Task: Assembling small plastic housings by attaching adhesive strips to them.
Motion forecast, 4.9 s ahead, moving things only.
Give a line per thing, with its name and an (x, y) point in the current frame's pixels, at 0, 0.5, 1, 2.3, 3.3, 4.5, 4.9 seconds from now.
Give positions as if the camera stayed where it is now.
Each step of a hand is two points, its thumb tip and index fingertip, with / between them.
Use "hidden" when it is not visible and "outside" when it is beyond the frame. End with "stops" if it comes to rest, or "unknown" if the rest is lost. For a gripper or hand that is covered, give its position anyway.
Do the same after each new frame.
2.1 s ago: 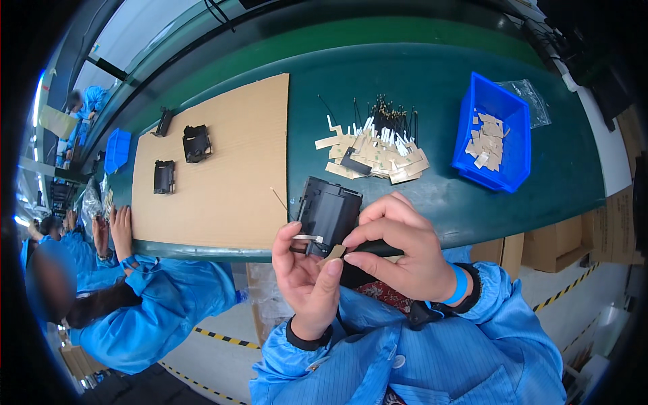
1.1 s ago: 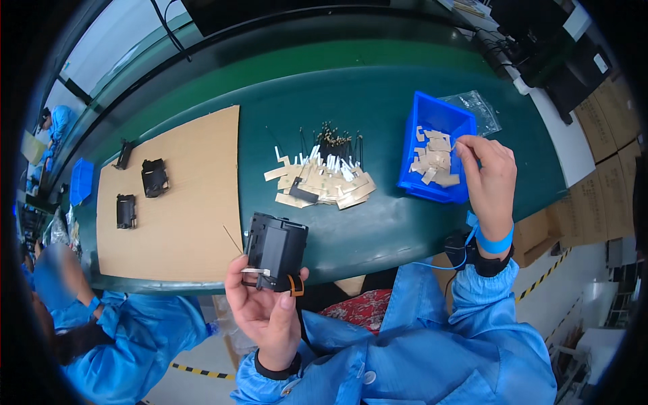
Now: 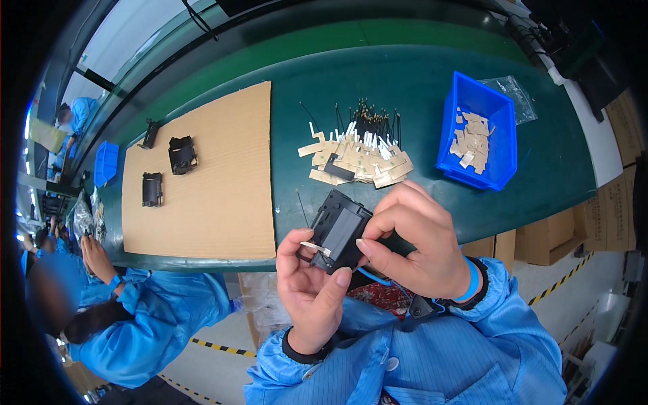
black plastic housing: (339, 231) (339, 232) (335, 235) (327, 236) (323, 235) (320, 231) (313, 236)
left hand: (348, 273)/(305, 225) (349, 273)/(307, 227) (345, 276)/(295, 226) (341, 276)/(292, 222) (334, 261)/(296, 223) (336, 262)/(290, 217) (336, 268)/(284, 224)
right hand: (366, 246)/(377, 238) (367, 246)/(377, 237) (367, 229)/(380, 211) (340, 256)/(330, 194) (349, 252)/(326, 200) (355, 235)/(345, 216) (350, 240)/(346, 226)

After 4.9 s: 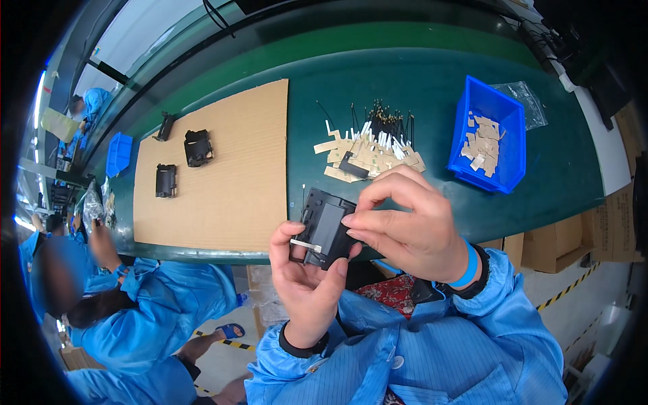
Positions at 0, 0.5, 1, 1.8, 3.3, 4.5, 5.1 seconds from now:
black plastic housing: (327, 229) (322, 235) (321, 235) (325, 233) (310, 220) (327, 221) (325, 224)
left hand: (348, 261)/(299, 216) (343, 270)/(291, 228) (342, 268)/(293, 232) (337, 263)/(298, 219) (331, 248)/(284, 215) (344, 258)/(303, 214) (341, 264)/(299, 215)
right hand: (362, 234)/(359, 219) (358, 243)/(352, 230) (352, 241)/(351, 226) (355, 246)/(348, 226) (345, 243)/(349, 234) (352, 225)/(370, 222) (353, 222)/(368, 209)

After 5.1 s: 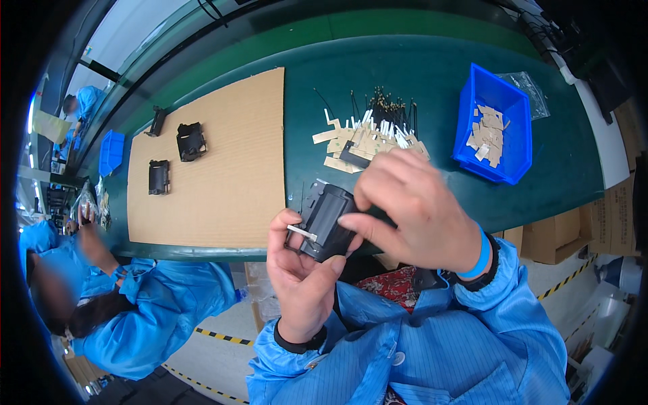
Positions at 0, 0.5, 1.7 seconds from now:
right hand: (357, 217)/(373, 203) (327, 265)/(336, 179) (343, 228)/(338, 188)

